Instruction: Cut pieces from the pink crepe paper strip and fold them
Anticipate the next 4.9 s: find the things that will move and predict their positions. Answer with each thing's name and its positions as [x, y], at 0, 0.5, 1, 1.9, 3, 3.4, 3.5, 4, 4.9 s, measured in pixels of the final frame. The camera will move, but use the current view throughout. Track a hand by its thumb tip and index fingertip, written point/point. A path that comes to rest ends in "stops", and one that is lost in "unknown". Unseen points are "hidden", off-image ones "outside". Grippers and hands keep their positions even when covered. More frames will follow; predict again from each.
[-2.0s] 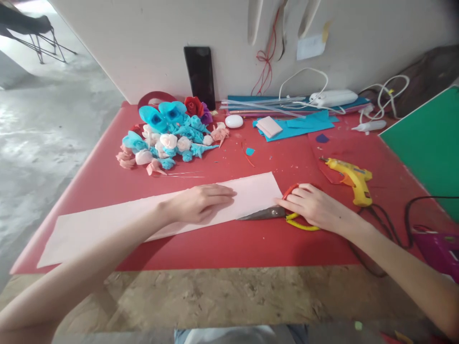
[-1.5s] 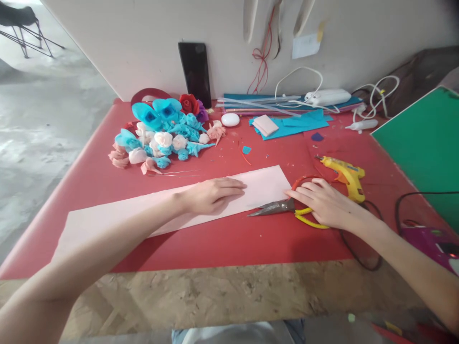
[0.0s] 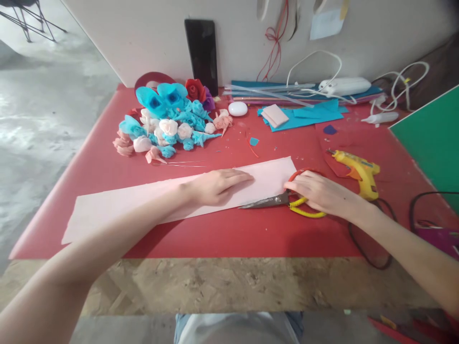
scissors with red and yellow handles: [279, 200] [278, 204] [268, 202] [271, 204] [257, 205] [258, 207] [258, 208] [257, 206] [248, 207]
right hand: [310, 191]/[284, 189] [307, 198]/[286, 192] [295, 195]/[275, 189] [298, 196]/[279, 192] [284, 197]/[264, 195] [282, 196]/[267, 195] [283, 196]/[267, 196] [282, 200]/[265, 193] [272, 197]/[256, 194]

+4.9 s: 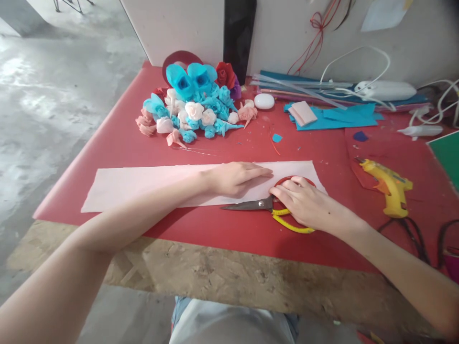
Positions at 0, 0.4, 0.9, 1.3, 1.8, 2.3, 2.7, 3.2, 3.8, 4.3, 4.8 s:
scissors with red and yellow handles: [263, 204] [262, 203] [263, 206] [273, 207] [308, 208] [305, 209] [288, 209] [283, 210] [285, 212] [297, 214] [285, 210]
long pink crepe paper strip: [204, 185] [204, 185] [204, 185] [212, 188] [236, 190] stops
left hand: [254, 182]/[273, 176] [251, 181]/[273, 175] [252, 181]/[274, 176] [229, 184]/[245, 191] [248, 192]/[265, 194] stops
right hand: [291, 198]/[273, 192] [288, 194]/[274, 192] [285, 196]/[272, 195] [293, 199]/[277, 200] [325, 209]/[314, 203] [329, 211]/[309, 199] [307, 208]/[287, 196] [303, 209]/[279, 195] [309, 205]/[284, 196] [326, 212]/[303, 199] [312, 209]/[292, 199]

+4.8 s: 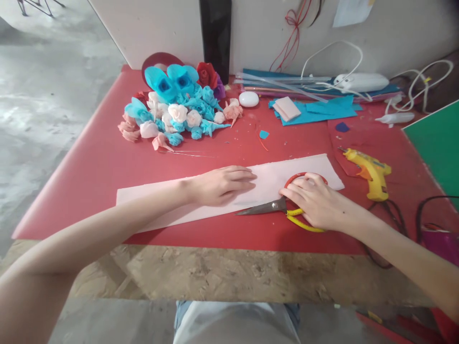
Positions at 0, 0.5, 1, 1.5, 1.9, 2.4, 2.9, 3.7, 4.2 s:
scissors with red and yellow handles: [276, 204] [269, 205] [271, 206] [274, 207] [258, 208] [258, 208] [260, 210] [248, 213] [252, 210]
left hand: [238, 191]/[257, 189] [238, 191]/[257, 188] [239, 191]/[257, 189] [239, 191]/[257, 189] [238, 190]/[256, 187] [236, 190]/[256, 189] [237, 189]/[256, 189] [240, 188]/[259, 181] [237, 189]/[258, 177]
right hand: [301, 201]/[282, 193] [292, 198]/[274, 194] [296, 194]/[278, 197] [298, 203]/[279, 196] [282, 202]/[264, 196] [281, 197]/[266, 199] [284, 204]/[267, 197] [268, 202]/[256, 202] [274, 205]/[259, 200]

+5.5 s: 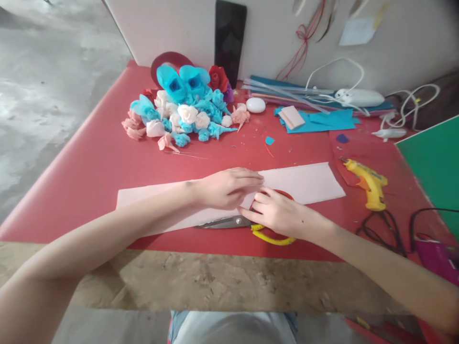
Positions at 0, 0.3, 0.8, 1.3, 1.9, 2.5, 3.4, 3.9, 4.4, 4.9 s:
scissors with red and yellow handles: [240, 221] [255, 222] [269, 222] [257, 224] [256, 225] [255, 226] [243, 233] [236, 234] [229, 235] [228, 236]
long pink crepe paper strip: [229, 197] [243, 200] [254, 199] [250, 201] stops
left hand: [246, 192]/[266, 187] [240, 191]/[261, 193] [233, 207]/[251, 203] [232, 205]/[250, 205] [232, 205]/[250, 204] [232, 204]/[250, 204] [232, 205]/[249, 204] [233, 204]/[250, 203] [237, 208]/[254, 192] [236, 207]/[254, 193]
right hand: [257, 211]/[241, 210] [272, 211]/[255, 210] [289, 213]/[267, 206] [279, 216]/[255, 205] [273, 213]/[256, 208] [278, 220]/[260, 213] [262, 219]/[254, 221] [259, 227]/[245, 217] [250, 224]/[241, 220] [250, 225]/[241, 222]

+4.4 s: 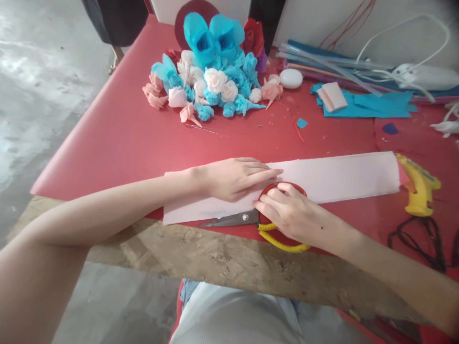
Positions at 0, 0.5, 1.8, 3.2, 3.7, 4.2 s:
scissors with red and yellow handles: [247, 218] [247, 220] [232, 220] [215, 222] [206, 226] [231, 235]
left hand: [260, 192]/[281, 177] [259, 191]/[281, 178] [257, 188]/[284, 175] [259, 191]/[285, 171] [260, 190]/[281, 173] [251, 187]/[281, 172]
right hand: [271, 210]/[260, 205] [272, 211]/[261, 207] [261, 213]/[252, 210] [246, 216]/[239, 212] [235, 215]/[231, 215] [257, 222]/[247, 223]

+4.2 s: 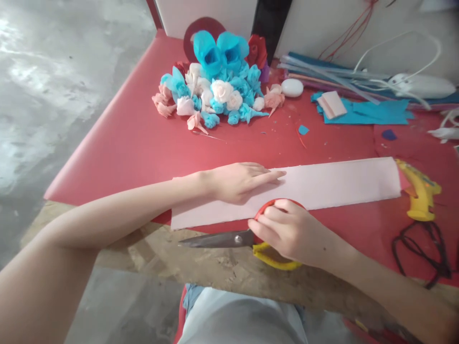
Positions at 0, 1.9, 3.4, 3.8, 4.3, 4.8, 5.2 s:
scissors with red and yellow handles: [240, 239] [299, 133] stops
long pink crepe paper strip: [288, 189] [255, 176] [281, 169] [274, 166] [279, 168] stops
shorter pink crepe paper piece: hidden hidden [345, 189] [370, 184] [354, 184] [339, 183] [339, 183]
left hand: [256, 192]/[286, 178] [249, 203]/[268, 201] [266, 179]/[266, 188] [257, 191]/[274, 195] [249, 199]/[274, 193] [260, 211]/[279, 198] [260, 214]/[278, 199]
right hand: [264, 226]/[253, 228] [353, 183]/[345, 177] [337, 183]/[314, 193] [390, 172]/[372, 167] unknown

